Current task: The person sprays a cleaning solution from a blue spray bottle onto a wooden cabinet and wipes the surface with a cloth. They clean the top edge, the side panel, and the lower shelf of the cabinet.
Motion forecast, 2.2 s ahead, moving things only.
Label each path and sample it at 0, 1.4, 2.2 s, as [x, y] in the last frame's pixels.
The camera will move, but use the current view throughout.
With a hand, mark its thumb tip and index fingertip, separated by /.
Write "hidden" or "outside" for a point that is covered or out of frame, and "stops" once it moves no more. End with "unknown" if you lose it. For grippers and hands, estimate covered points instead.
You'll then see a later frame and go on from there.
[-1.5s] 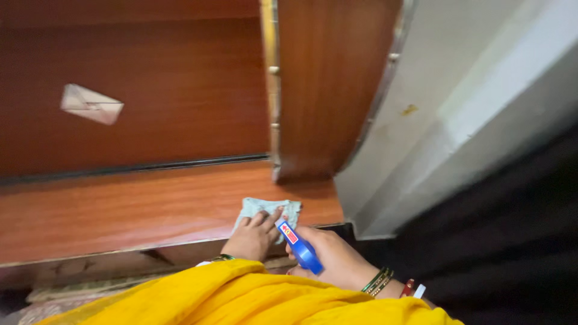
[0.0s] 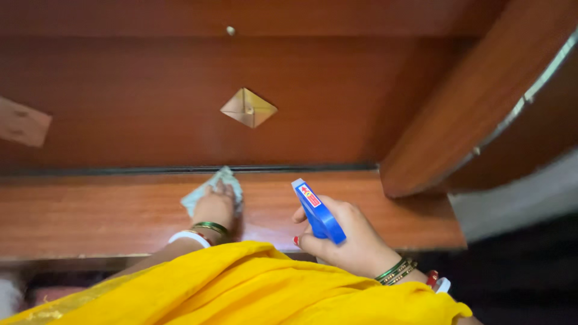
blue spray bottle: [320, 217] [311, 178] [304, 175]
light blue-green cleaning cloth: [212, 190] [213, 143] [268, 101]
left hand: [233, 208]/[228, 186] [211, 145]/[200, 127] [270, 138]/[262, 88]
right hand: [301, 242]/[300, 225] [283, 204]/[284, 190] [276, 200]/[276, 178]

